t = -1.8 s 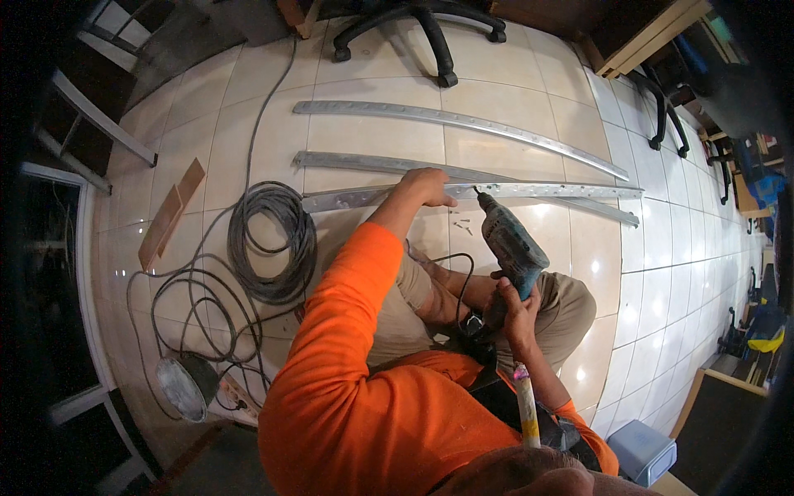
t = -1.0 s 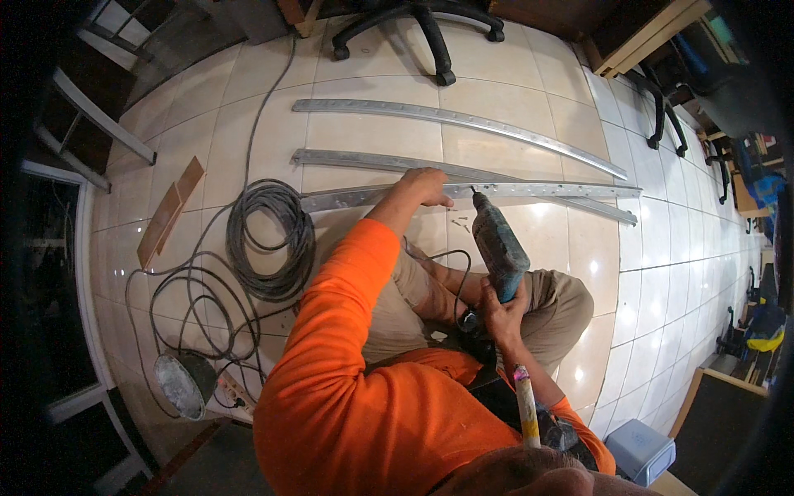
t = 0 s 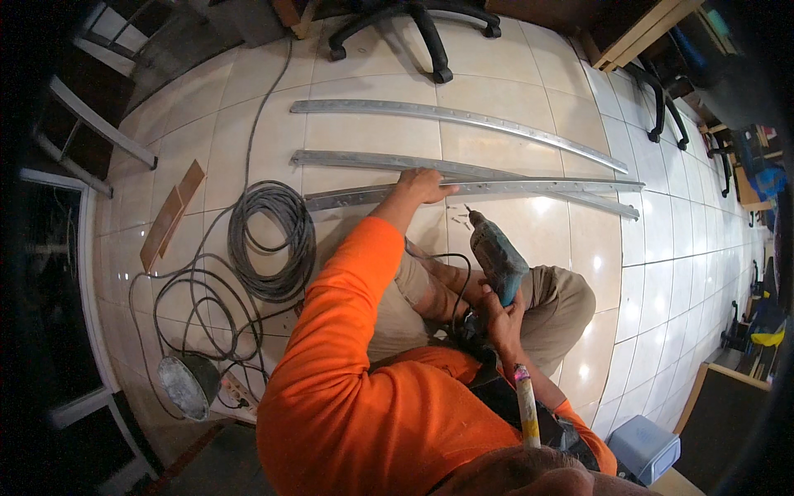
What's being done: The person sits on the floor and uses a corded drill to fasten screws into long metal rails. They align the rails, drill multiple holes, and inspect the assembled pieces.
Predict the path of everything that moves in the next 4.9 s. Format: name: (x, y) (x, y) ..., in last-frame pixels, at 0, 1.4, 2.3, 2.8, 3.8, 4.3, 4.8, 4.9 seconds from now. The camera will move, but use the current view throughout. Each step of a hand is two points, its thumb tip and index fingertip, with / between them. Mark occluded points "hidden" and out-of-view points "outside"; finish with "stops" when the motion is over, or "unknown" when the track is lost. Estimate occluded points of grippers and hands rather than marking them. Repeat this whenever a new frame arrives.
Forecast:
teal corded drill: (499, 258) (497, 260) (496, 257) (500, 257) (517, 247) (514, 243) (521, 249) (522, 248)
left hand: (458, 192)/(436, 180) (438, 210)/(451, 190) (436, 214)/(454, 197) (445, 219)/(459, 187) (452, 212)/(461, 189) stops
right hand: (486, 287)/(493, 276) (496, 280)/(489, 273) (497, 276)/(488, 272) (499, 276)/(490, 272) (512, 272)/(508, 265) (508, 271)/(507, 263) (522, 266)/(509, 265) (521, 266)/(510, 266)

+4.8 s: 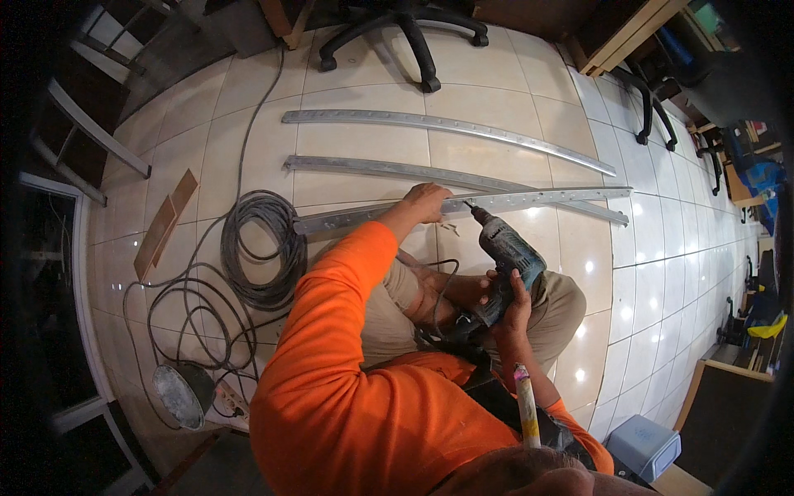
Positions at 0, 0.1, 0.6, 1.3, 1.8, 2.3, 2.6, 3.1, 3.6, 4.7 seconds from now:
left hand: (441, 223)/(448, 199) (442, 222)/(449, 198) (440, 221)/(447, 199) (452, 213)/(464, 193) (449, 213)/(457, 204) (450, 213)/(468, 197) stops
right hand: (511, 270)/(498, 269) (510, 270)/(500, 271) (497, 278)/(497, 274) (494, 286)/(495, 282) (498, 284)/(496, 282) (504, 281)/(502, 275) stops

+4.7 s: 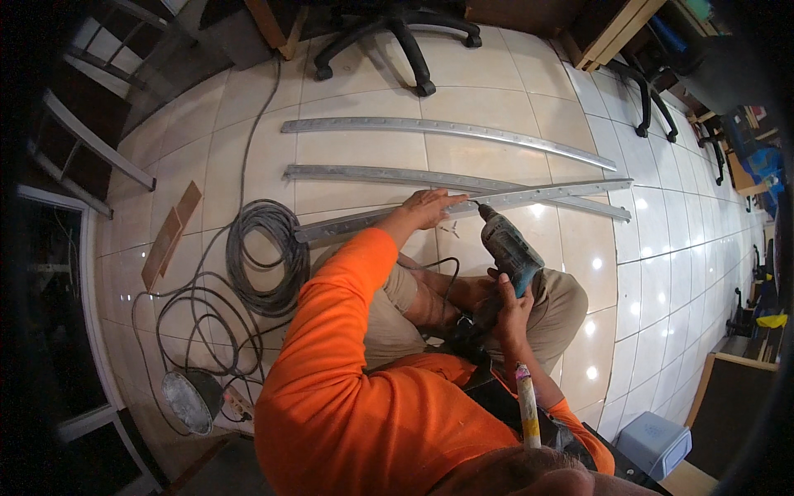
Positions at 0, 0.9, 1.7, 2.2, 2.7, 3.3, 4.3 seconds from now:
teal corded drill: (510, 249) (524, 267) (556, 273) (552, 270) stops
long perforated metal rail: (463, 206) (452, 190) (456, 187) (456, 187) (463, 186) (418, 185) (422, 199)
left hand: (447, 217)/(467, 197) (431, 201)/(434, 183) (412, 259)/(411, 249) (434, 266)/(422, 248) (454, 212)/(447, 189) (388, 195)/(395, 176) (444, 195)/(436, 173)
right hand: (503, 276)/(504, 268) (524, 285)/(516, 280) (561, 301)/(547, 285) (555, 301)/(543, 284) (557, 299)/(544, 280) (555, 296)/(543, 278) (550, 294)/(539, 279)

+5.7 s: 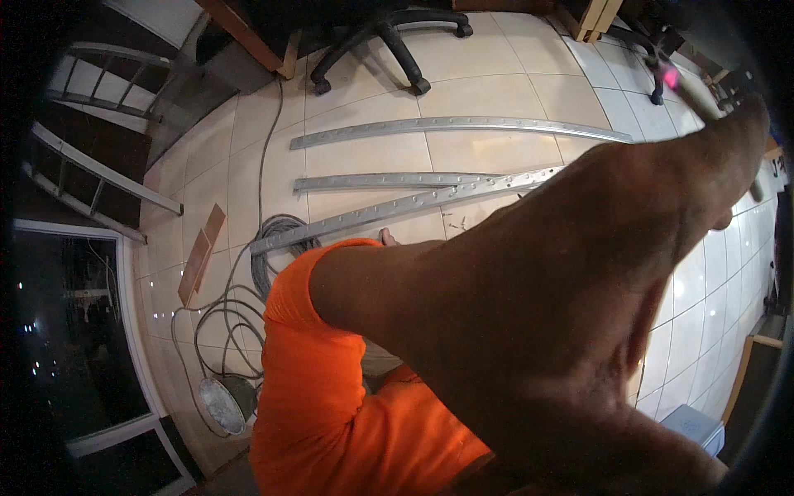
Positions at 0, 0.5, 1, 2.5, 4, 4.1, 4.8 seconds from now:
teal corded drill: hidden hidden (552, 252) (552, 264) (499, 252) stops
lit cigarette: (710, 114) (685, 83) (507, 257) (452, 403) (442, 417) stops
left hand: (484, 381)/(554, 326) (499, 367)/(564, 306) (408, 372)/(487, 302) (355, 322)/(404, 217) (446, 225)/(437, 202) (448, 225)/(438, 202) (450, 220)/(438, 198)
right hand: (561, 287)/(551, 273) (560, 288)/(549, 281) (558, 289)/(549, 276) (556, 287)/(547, 274) (498, 280)/(497, 273) stops

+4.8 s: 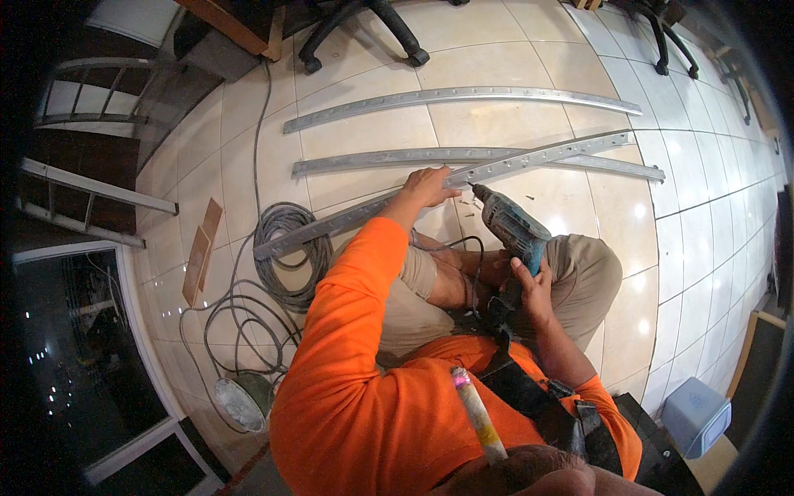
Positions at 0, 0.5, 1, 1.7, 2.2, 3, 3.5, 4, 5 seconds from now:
teal corded drill: (515, 228) (515, 228) (506, 234) (504, 233) (500, 234) (489, 233) (499, 232) stops
right hand: (515, 258)/(514, 251) (513, 259)/(514, 249) (498, 266)/(506, 252) (496, 267)/(503, 252) (490, 267)/(499, 250) (476, 270)/(497, 238) (486, 262)/(495, 249) (493, 259)/(495, 253) (491, 262)/(496, 255)

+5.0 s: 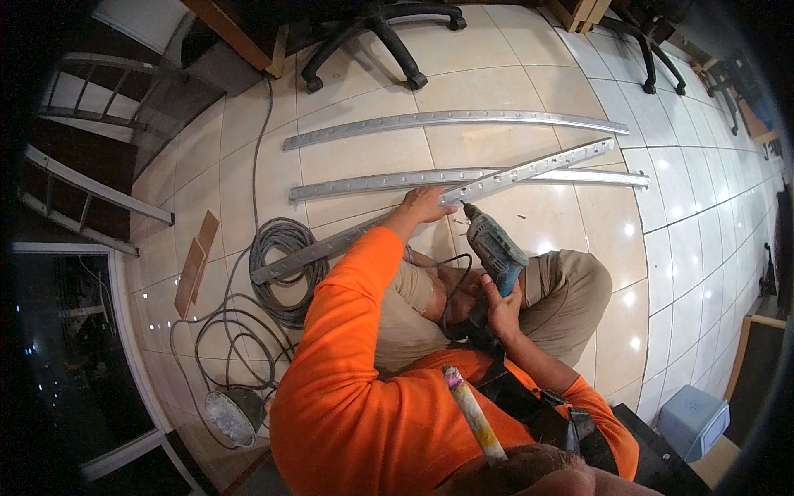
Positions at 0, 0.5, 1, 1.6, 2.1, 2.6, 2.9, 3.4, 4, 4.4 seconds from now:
teal corded drill: (496, 249) (487, 249) (485, 249) (497, 251) (512, 255) (506, 245) stops
right hand: (485, 277)/(490, 271) (473, 282)/(484, 266) (470, 283)/(483, 268) (484, 280)/(494, 267) (498, 283)/(503, 278) (497, 276)/(500, 265) stops

